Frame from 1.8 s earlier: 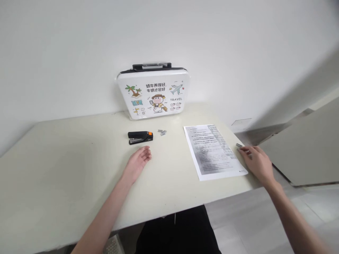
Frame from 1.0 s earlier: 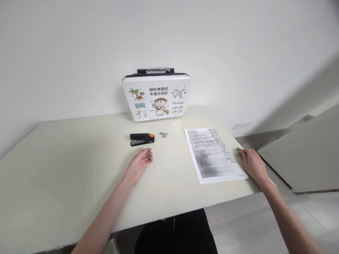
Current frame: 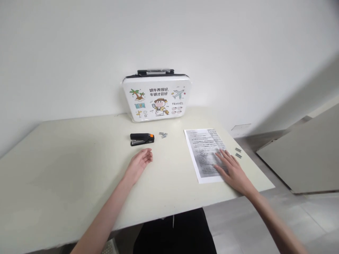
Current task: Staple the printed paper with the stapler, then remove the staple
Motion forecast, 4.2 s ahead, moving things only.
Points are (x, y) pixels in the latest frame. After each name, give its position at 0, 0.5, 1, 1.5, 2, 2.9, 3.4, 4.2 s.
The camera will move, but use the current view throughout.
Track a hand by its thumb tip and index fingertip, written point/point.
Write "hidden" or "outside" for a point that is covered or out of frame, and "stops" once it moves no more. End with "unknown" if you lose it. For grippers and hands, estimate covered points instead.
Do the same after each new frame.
printed paper: (211, 155) (202, 165) (178, 184) (147, 195) (143, 193) (136, 189) (133, 184) (131, 184)
black stapler with orange button: (142, 139) (142, 139) (142, 139) (142, 139) (142, 142) (182, 154) (193, 169) (195, 168)
left hand: (147, 150)/(150, 151) (148, 151)/(152, 152) (158, 175)/(161, 166) (127, 187)/(128, 172) (125, 191)/(127, 177) (123, 188)/(124, 174) (137, 184)/(135, 167) (188, 172)/(186, 169)
right hand: (216, 167)/(215, 153) (211, 179)/(208, 164) (184, 200)/(180, 182) (162, 186)/(157, 176) (146, 148)/(143, 139) (183, 157)/(184, 151) (198, 173)/(194, 166) (210, 161)/(201, 161)

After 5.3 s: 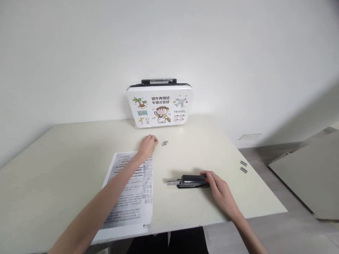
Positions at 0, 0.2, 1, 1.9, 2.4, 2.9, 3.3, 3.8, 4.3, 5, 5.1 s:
printed paper: (127, 194) (127, 194) (127, 194) (127, 194) (127, 194) (127, 194) (127, 194) (128, 194) (143, 196) (149, 195) (149, 194)
black stapler with orange button: (193, 181) (194, 182) (196, 183) (195, 182) (195, 189) (194, 189) (193, 190) (193, 195) (194, 201) stops
strip of staples: (157, 141) (156, 145) (172, 181) (173, 182) (176, 197) hidden hidden hidden hidden hidden hidden
left hand: (158, 141)/(158, 142) (155, 146)/(157, 147) (173, 183)/(174, 182) (172, 186)/(170, 184) (175, 200)/(175, 200) (186, 191)/(178, 192) (162, 188)/(162, 184) (145, 242)/(145, 207) (165, 228)/(164, 206) (174, 218)/(174, 192) (178, 217)/(176, 189)
right hand: (209, 175)/(201, 176) (209, 175)/(201, 175) (211, 176)/(202, 175) (208, 178)/(202, 176) (200, 190)/(198, 180) (199, 190)/(200, 179) (199, 192)/(199, 181) (199, 198)/(198, 190) (200, 203)/(199, 193) stops

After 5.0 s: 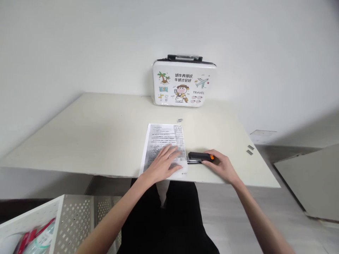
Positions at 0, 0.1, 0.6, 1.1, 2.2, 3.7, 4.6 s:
printed paper: (164, 150) (164, 149) (169, 151) (170, 150) (169, 149) (149, 149) (146, 147)
black stapler with orange button: (201, 158) (200, 157) (199, 157) (194, 155) (191, 157) (196, 158) (198, 155)
left hand: (182, 168)/(182, 153) (184, 168)/(185, 152) (191, 168)/(190, 149) (192, 167)/(190, 146) (190, 166)/(188, 147) (164, 157)/(167, 146) (183, 143)/(183, 145)
right hand: (203, 162)/(204, 157) (203, 162)/(204, 157) (209, 154)/(205, 150) (188, 143)/(184, 142) (186, 147)/(183, 143) (210, 153)/(204, 154) (214, 150)/(206, 152)

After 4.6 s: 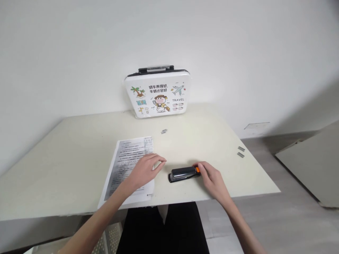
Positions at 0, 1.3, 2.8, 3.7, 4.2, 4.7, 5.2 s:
black stapler with orange button: (184, 174) (174, 181) (179, 187) (175, 159) stops
strip of staples: hidden hidden hidden (149, 180) (175, 177) (231, 153) (232, 152)
left hand: (165, 163)/(167, 165) (152, 164)/(156, 161) (157, 178)/(153, 192) (149, 165)/(159, 169) (147, 164)/(163, 170) (117, 147)/(121, 149) (117, 149)/(121, 151)
right hand: (200, 165)/(194, 167) (184, 184)/(173, 187) (182, 193)/(185, 187) (177, 164)/(180, 153) (176, 180)/(172, 171) (231, 157)/(230, 151) (196, 145)/(197, 138)

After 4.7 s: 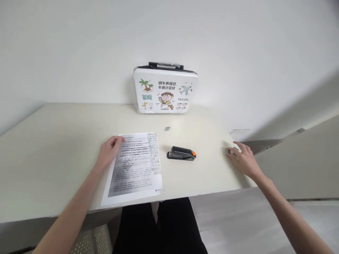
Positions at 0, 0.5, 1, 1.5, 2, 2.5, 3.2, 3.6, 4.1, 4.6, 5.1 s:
strip of staples: (167, 128) (167, 128) (167, 128) (168, 133) (176, 137) (169, 156) (156, 162) (164, 165) (173, 164) (173, 162) (163, 163)
left hand: (122, 138)/(125, 141) (121, 141)/(123, 143) (120, 143)/(123, 144) (120, 141)/(123, 144) (146, 150)/(148, 147) (172, 162)/(172, 158) (162, 164)/(162, 162) (171, 168)/(171, 167) (176, 168)/(177, 166) (177, 165)/(177, 165) (168, 166)/(168, 165)
right hand: (229, 154)/(228, 150) (202, 141)/(202, 136) (169, 134)/(170, 130) (168, 134)/(169, 134) (179, 137)/(179, 138) (182, 161)/(180, 159) (187, 158)/(185, 152) (197, 150)/(190, 150) (196, 150)/(189, 151) (188, 159)/(186, 153) (188, 158)/(187, 153)

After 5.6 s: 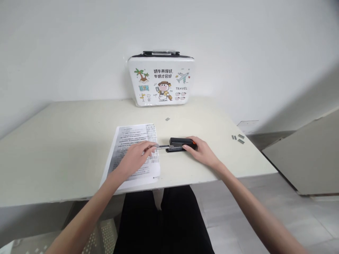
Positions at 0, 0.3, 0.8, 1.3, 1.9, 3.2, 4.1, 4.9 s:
strip of staples: (151, 148) (153, 145) (158, 146) (158, 146) (157, 145) (163, 145) (155, 150) (158, 150)
left hand: (154, 148)/(158, 148) (157, 145)/(159, 143) (160, 146)/(161, 147) (160, 146)/(160, 148) (159, 146)/(161, 145) (163, 141)/(163, 138) (152, 152)/(155, 153) (154, 156)/(158, 150)
right hand: (184, 146)/(184, 142) (184, 146)/(183, 142) (184, 145)/(183, 141) (184, 146)/(183, 141) (184, 146)/(184, 141) (174, 149)/(170, 145) (164, 149)/(162, 149) (180, 147)/(180, 137)

